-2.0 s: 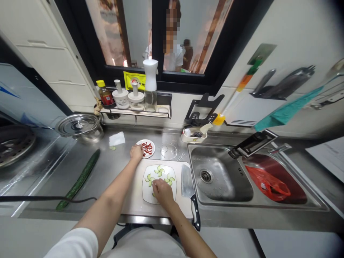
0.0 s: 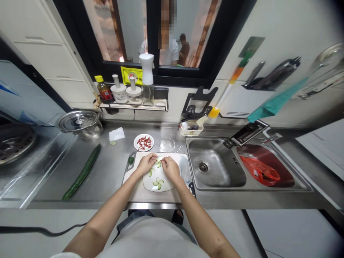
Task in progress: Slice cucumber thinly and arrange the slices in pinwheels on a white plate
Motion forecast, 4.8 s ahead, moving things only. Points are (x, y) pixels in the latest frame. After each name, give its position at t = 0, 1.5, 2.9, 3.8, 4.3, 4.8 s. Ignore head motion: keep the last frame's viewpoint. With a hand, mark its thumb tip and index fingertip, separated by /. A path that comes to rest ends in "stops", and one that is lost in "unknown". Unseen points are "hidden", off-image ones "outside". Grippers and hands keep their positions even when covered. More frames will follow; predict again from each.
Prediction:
small red chili piece: hidden hidden hidden hidden (156, 165) (158, 175)
left hand: (155, 160)/(157, 157) (158, 160)/(155, 160) (157, 161)/(155, 160) (157, 161)/(155, 159) (155, 168)/(157, 166) (156, 181)/(161, 177)
right hand: (163, 161)/(162, 162) (161, 161)/(161, 163) (162, 160)/(162, 161) (162, 161)/(161, 161) (158, 167)/(157, 168) (158, 179)/(158, 181)

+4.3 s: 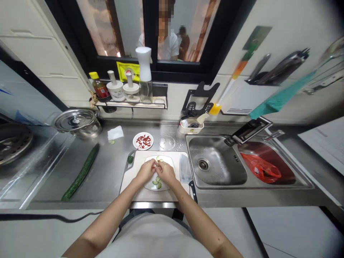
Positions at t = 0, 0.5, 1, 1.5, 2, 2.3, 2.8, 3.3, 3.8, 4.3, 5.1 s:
small red chili piece: (156, 164) (158, 175) (158, 176) (168, 169) stops
left hand: (155, 168)/(157, 165) (156, 180)/(160, 177) (157, 181)/(163, 175) (162, 170)/(163, 169) (165, 166)/(165, 167) (166, 166)/(166, 167) (166, 166)/(166, 167) (166, 166)/(166, 167) (167, 165)/(166, 167) (167, 165)/(166, 167) (156, 158)/(157, 159)
right hand: (157, 167)/(157, 167) (158, 178)/(158, 180) (159, 177)/(159, 181) (171, 168)/(170, 170) (170, 168)/(170, 169) (170, 167)/(170, 169) (169, 167)/(170, 169) (171, 167)/(171, 167) (171, 167)/(171, 167) (171, 167)/(170, 167) (162, 169)/(162, 171)

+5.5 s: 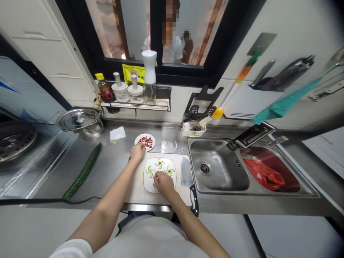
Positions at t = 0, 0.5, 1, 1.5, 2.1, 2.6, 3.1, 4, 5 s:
small red chili piece: hidden hidden (139, 148) (142, 149) (157, 159) (159, 165) (159, 166) (159, 184) (159, 184)
left hand: (144, 147)/(145, 147) (138, 146)/(138, 146) (139, 149)/(140, 149) (143, 149)/(142, 149) (156, 160)/(155, 159) (158, 165)/(157, 164) (158, 168)/(158, 165) (154, 182)/(155, 180) (156, 182)/(157, 183)
right hand: (156, 176)/(156, 178) (158, 175)/(158, 178) (158, 175)/(158, 177) (158, 176)/(158, 177) (162, 161)/(160, 161) (160, 164)/(159, 165) (161, 166)/(160, 167) (162, 183)/(162, 186) (161, 183)/(161, 184)

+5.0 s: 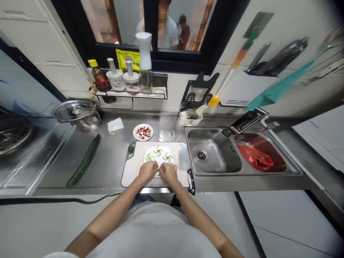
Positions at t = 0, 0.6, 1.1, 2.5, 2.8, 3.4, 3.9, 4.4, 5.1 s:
small red chili piece: hidden hidden hidden hidden hidden hidden (145, 134) (152, 149) (152, 154)
left hand: (156, 168)/(157, 168) (157, 168)/(157, 168) (156, 167)/(157, 168) (146, 137)/(146, 136) (149, 135)/(150, 133) (149, 133)/(150, 132) (146, 132)/(146, 134) (151, 149)/(151, 150) (150, 154)/(151, 155)
right hand: (161, 168)/(161, 169) (161, 168)/(161, 169) (162, 167)/(162, 168) (166, 161)/(166, 165) (167, 161)/(167, 164) (169, 162)/(168, 165) (166, 160)/(165, 163) unknown

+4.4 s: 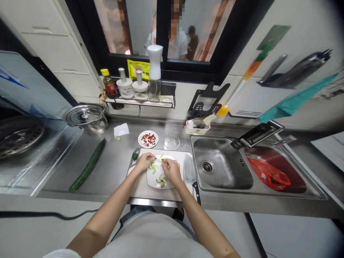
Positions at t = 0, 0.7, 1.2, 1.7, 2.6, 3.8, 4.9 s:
small red chili piece: (155, 158) (155, 164) (154, 166) stops
left hand: (154, 157)/(155, 159) (153, 163)/(154, 164) (149, 164)/(151, 164) (150, 164)/(151, 164) (150, 164)/(150, 164) (152, 165)/(151, 165) (145, 164)/(146, 162)

